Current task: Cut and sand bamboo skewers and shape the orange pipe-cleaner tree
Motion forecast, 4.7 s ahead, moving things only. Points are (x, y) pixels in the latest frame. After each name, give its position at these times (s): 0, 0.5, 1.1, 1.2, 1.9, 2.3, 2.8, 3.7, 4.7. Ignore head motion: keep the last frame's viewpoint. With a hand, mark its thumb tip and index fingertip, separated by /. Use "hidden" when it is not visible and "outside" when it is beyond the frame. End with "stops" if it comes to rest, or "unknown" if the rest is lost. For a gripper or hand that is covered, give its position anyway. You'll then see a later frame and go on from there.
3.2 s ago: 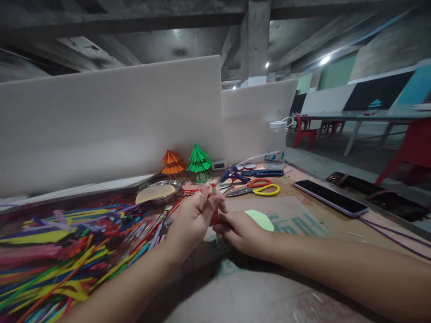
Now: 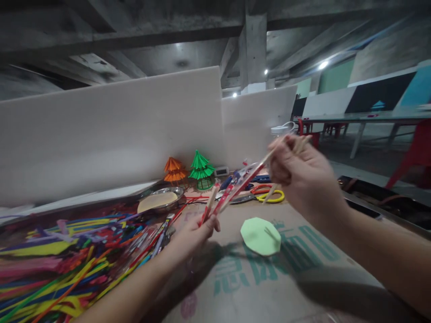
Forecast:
bunch of red-printed chopstick packets: (211, 205) (213, 214) (205, 211) (204, 207) (207, 234) (229, 227) stops
bunch of bare bamboo sticks: (286, 166) (268, 188) (263, 202) (261, 196) (258, 202) (251, 214) (230, 206) (240, 183) (248, 186)
single bamboo stick: hidden hidden hidden hidden hidden hidden (224, 202) (210, 183) (209, 187)
left hand: (218, 214)/(215, 230) (226, 223)/(221, 245) (221, 216)/(214, 242) (215, 211)/(210, 235) (232, 240)/(235, 230) (253, 259)/(256, 258) (238, 240)/(240, 246) (225, 217)/(221, 222) (233, 229)/(230, 235)
right hand: (271, 144)/(272, 153) (252, 153)/(252, 164) (254, 155)/(239, 160) (257, 153)/(243, 157) (254, 160)/(253, 175) (243, 175)/(241, 192) (225, 205)/(214, 203) (232, 182)/(230, 184) (237, 172)/(222, 183)

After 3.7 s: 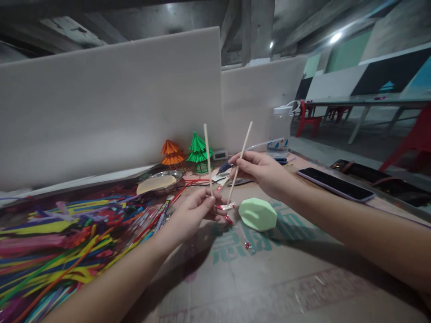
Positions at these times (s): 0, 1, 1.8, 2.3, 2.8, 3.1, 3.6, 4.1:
bunch of bare bamboo sticks: (240, 162) (248, 165) (243, 166) (249, 161) (240, 170) (239, 170) (237, 172) (236, 165)
single bamboo stick: (209, 163) (208, 167) (208, 170) (206, 169) (206, 170) (206, 171) (214, 171) (221, 168)
left hand: (224, 196)/(220, 201) (232, 207)/(228, 213) (236, 210)/(232, 211) (231, 207)/(229, 209) (231, 205)/(228, 208) (229, 205)/(229, 206) (240, 219)/(238, 216) (236, 216)/(240, 214)
right hand: (232, 161)/(230, 164) (237, 151)/(221, 163) (242, 147)/(238, 151) (245, 150)/(245, 150) (233, 171)/(238, 172) (230, 171)/(236, 173) (230, 162)/(233, 166) (229, 168)/(228, 167)

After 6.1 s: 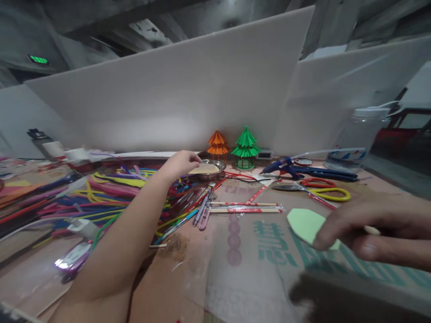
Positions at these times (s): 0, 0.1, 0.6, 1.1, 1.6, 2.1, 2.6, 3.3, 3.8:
bunch of red-printed chopstick packets: (244, 208) (244, 208) (244, 208) (315, 188) (303, 199) (293, 195) (265, 195) (259, 191) (270, 165)
bunch of bare bamboo sticks: hidden (347, 218) (306, 174) (343, 159) (312, 193) outside (325, 160) (305, 178) (331, 161)
left hand: (198, 165)/(202, 166) (210, 173)/(213, 174) (232, 194)/(230, 198) (264, 196)/(266, 201) (277, 214)/(276, 224) (269, 205)/(269, 217) (250, 195)/(250, 195) (240, 198)/(237, 199) (245, 181)/(244, 189)

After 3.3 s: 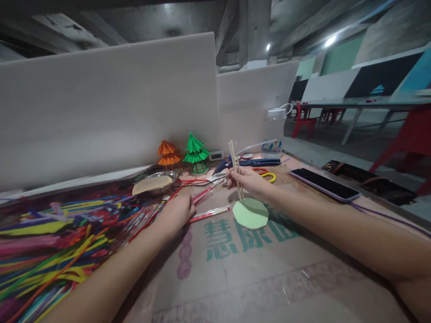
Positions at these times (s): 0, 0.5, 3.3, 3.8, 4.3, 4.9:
bunch of red-printed chopstick packets: (203, 194) (203, 170) (264, 145) (226, 171) (215, 167) (188, 155)
bunch of bare bamboo sticks: (237, 172) (248, 155) hidden (262, 143) (281, 125) (287, 127)
left hand: (193, 204)/(192, 206) (191, 188)/(194, 195) (246, 170)/(252, 168) (225, 190)/(226, 207) (219, 182)/(219, 200) (197, 170)/(195, 182)
right hand: (226, 171)/(228, 176) (233, 157)/(234, 162) unknown

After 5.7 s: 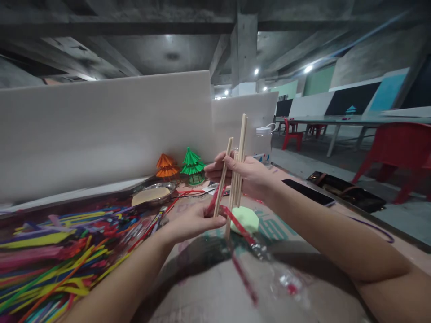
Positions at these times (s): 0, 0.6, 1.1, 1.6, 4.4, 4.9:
bunch of red-printed chopstick packets: (242, 230) (199, 180) (194, 172) (175, 169) hidden hidden
bunch of bare bamboo sticks: (236, 172) (232, 172) (237, 169) (240, 190) hidden hidden
left hand: (231, 221)/(228, 224) (203, 201)/(199, 197) (193, 191)/(191, 197) (185, 185)/(188, 190) (138, 200)/(135, 194) (142, 202)/(142, 196)
right hand: (220, 155)/(218, 161) (219, 160)/(219, 168) (223, 154)/(227, 166) (237, 180)/(236, 177) unknown

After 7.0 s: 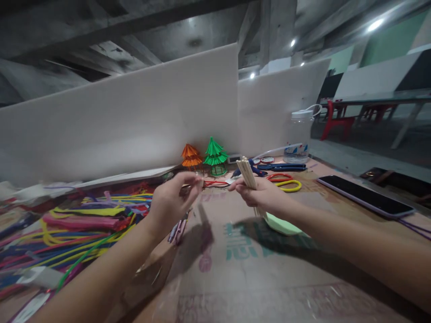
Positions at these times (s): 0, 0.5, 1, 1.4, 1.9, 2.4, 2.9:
bunch of bare bamboo sticks: (251, 184) (243, 202) (256, 170) (259, 167) (266, 162) stops
red-printed chopstick packet: hidden (229, 188) (231, 199) (235, 191) (155, 177) (158, 181) (160, 184)
red-printed chopstick packet: hidden (235, 188) (238, 199) (247, 198) (246, 194) stops
left hand: (198, 185)/(199, 181) (228, 162)/(229, 163) (236, 174)/(232, 179) (247, 191)/(250, 192) (158, 175)/(161, 176) (171, 189)/(170, 190) (158, 182)/(162, 181)
right hand: (232, 188)/(230, 192) (240, 211)/(239, 216) (240, 177)/(241, 188) (242, 176)/(245, 183) (244, 171)/(248, 180) (244, 171)/(248, 181) (243, 173)/(244, 182)

